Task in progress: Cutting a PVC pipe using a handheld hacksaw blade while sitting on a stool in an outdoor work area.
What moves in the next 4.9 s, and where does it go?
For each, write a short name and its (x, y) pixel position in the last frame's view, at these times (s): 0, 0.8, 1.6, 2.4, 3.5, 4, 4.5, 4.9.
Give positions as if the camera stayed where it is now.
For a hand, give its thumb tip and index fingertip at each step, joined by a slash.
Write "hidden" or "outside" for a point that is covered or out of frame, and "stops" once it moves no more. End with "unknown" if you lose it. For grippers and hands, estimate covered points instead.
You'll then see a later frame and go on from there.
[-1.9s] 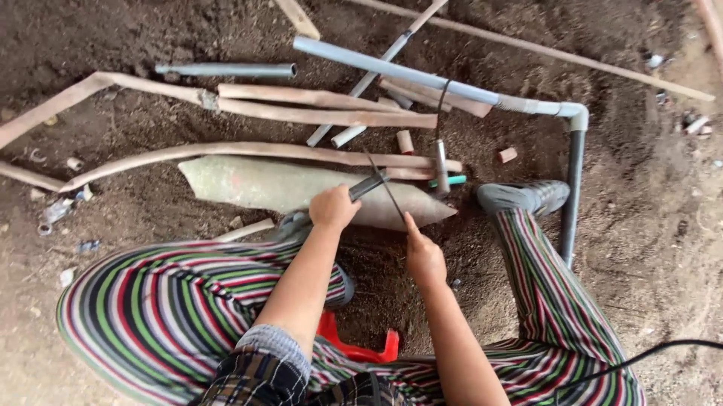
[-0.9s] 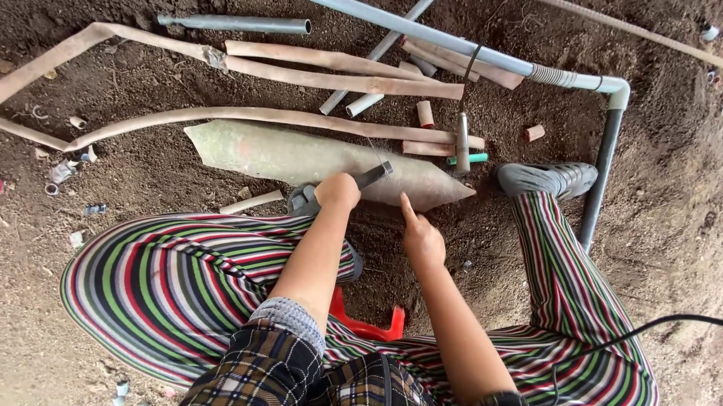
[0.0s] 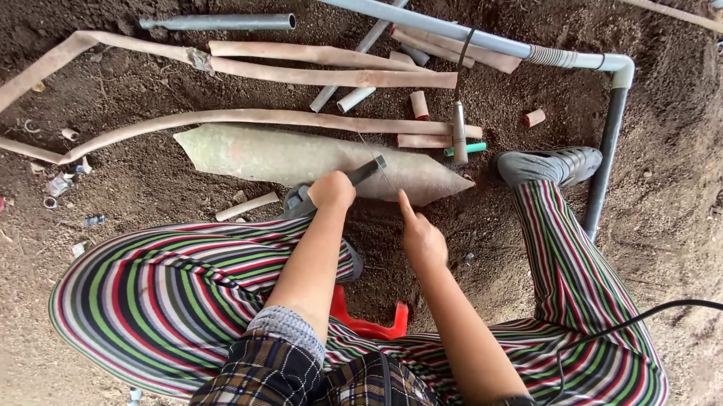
thin hacksaw blade: (385, 170) (396, 190) (384, 168) (369, 154) (363, 146) (358, 143) (387, 173) (392, 186)
right hand: (418, 229)/(403, 193) (424, 245)/(409, 210) (416, 224)/(400, 188) (400, 205)/(384, 174) (394, 199)/(379, 166) (393, 198)/(379, 168) (416, 222)/(409, 193) (422, 238)/(409, 207)

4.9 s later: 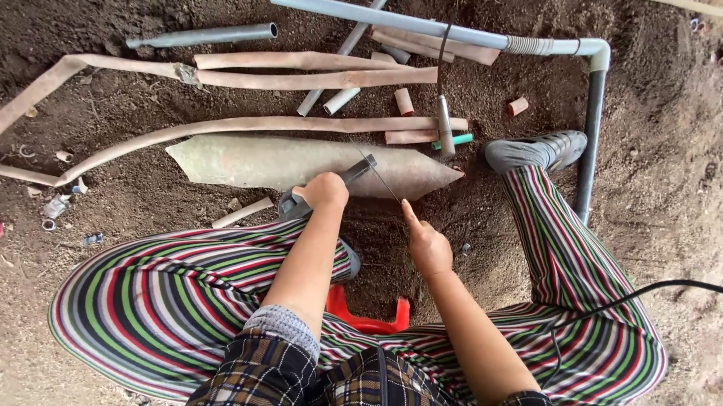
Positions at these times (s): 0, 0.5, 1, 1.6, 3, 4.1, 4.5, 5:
thin hacksaw blade: (385, 184) (371, 163) (361, 149) (366, 157) (377, 171) (381, 173) (357, 148) (354, 149)
right hand: (419, 233)/(404, 203) (397, 210)/(381, 179) (388, 199)/(376, 164) (398, 211)/(383, 177) (408, 229)/(396, 195) (408, 229)/(390, 194) (393, 205)/(374, 171) (393, 206)/(374, 173)

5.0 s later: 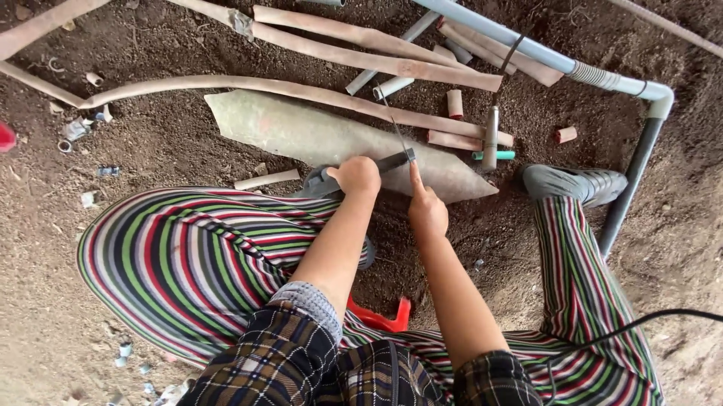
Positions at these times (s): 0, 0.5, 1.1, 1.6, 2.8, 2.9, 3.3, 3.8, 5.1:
dark grey PVC pipe: (387, 164) (386, 160) (398, 152) (399, 150) (401, 149) (402, 145) (377, 157) stops
thin hacksaw blade: (400, 135) (415, 167) (414, 163) (414, 164) (411, 161) (411, 153) (408, 149) (412, 158) (406, 145)
left hand: (361, 167)/(367, 176) (364, 165)/(365, 171) (383, 155)/(385, 154) (386, 154)/(384, 148) (393, 156)/(389, 156) (393, 153)/(389, 152) (347, 155)/(352, 166) (355, 163)/(360, 173) (353, 156)/(352, 164)
right hand: (425, 202)/(416, 164) (438, 231)/(431, 198) (436, 223)/(431, 192) (437, 227)/(430, 191) (435, 222)/(425, 183) (436, 215)/(427, 175) (431, 215)/(426, 175) (433, 222)/(425, 181) (428, 211)/(422, 172)

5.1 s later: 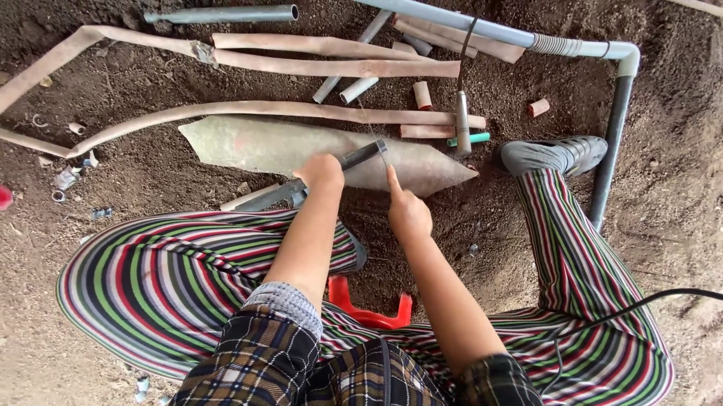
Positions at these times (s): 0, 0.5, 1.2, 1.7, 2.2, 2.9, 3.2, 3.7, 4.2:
thin hacksaw blade: (378, 145) (385, 160) (395, 167) (400, 197) (400, 197) (400, 184) (400, 182) (394, 160) (394, 155)
left hand: (327, 164)/(329, 172) (327, 166)/(328, 173) (326, 173)/(330, 181) (325, 172)/(330, 182) (332, 171)/(335, 177) (341, 172)/(339, 173) (341, 173)/(342, 182) (338, 172)/(342, 186) (336, 168)/(340, 179)
right hand: (406, 206)/(393, 169) (408, 219)/(397, 181) (409, 236)/(418, 193) unknown

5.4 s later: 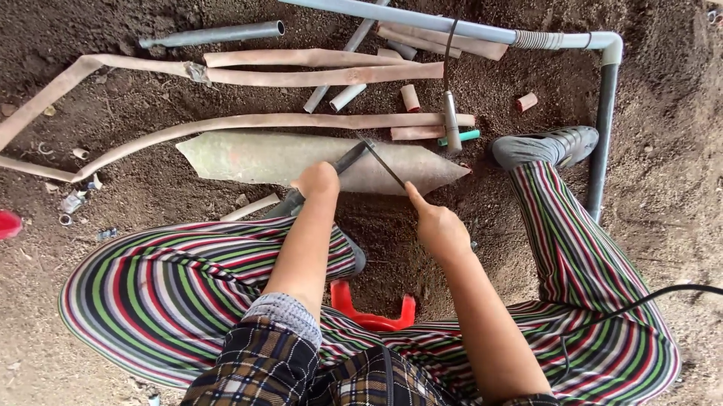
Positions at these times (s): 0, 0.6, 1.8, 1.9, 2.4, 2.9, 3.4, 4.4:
thin hacksaw blade: (389, 168) (375, 158) (385, 176) (385, 176) (366, 162) (371, 172) (360, 157) (370, 153)
left hand: (323, 174)/(328, 183) (326, 179)/(329, 186) (349, 181)/(338, 177) (346, 183)/(337, 180) (335, 181)/(336, 187) (331, 183)/(339, 191) (330, 179)/(337, 187) (333, 176)/(337, 186)
right hand: (431, 224)/(412, 189) (406, 217)/(389, 180) (425, 233)/(407, 199) (426, 235)/(408, 201) (406, 213)/(384, 180) (412, 227)/(392, 194) (399, 208)/(376, 176) (411, 211)/(390, 178)

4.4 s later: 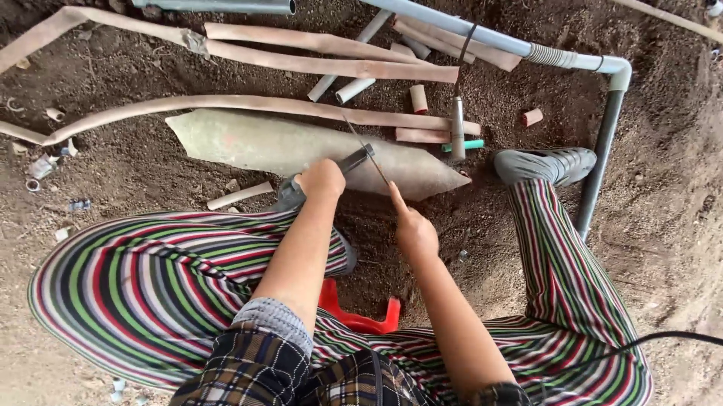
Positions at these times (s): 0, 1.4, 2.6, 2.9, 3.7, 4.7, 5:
thin hacksaw blade: (372, 157) (370, 155) (364, 152) (357, 142) (358, 141) (353, 136) (383, 184)
right hand: (407, 221)/(390, 186) (407, 217)/(392, 188) (399, 214)/(381, 183) (392, 206)/(376, 175) (390, 206)/(376, 174) (389, 201)/(374, 168) (407, 232)/(393, 199)

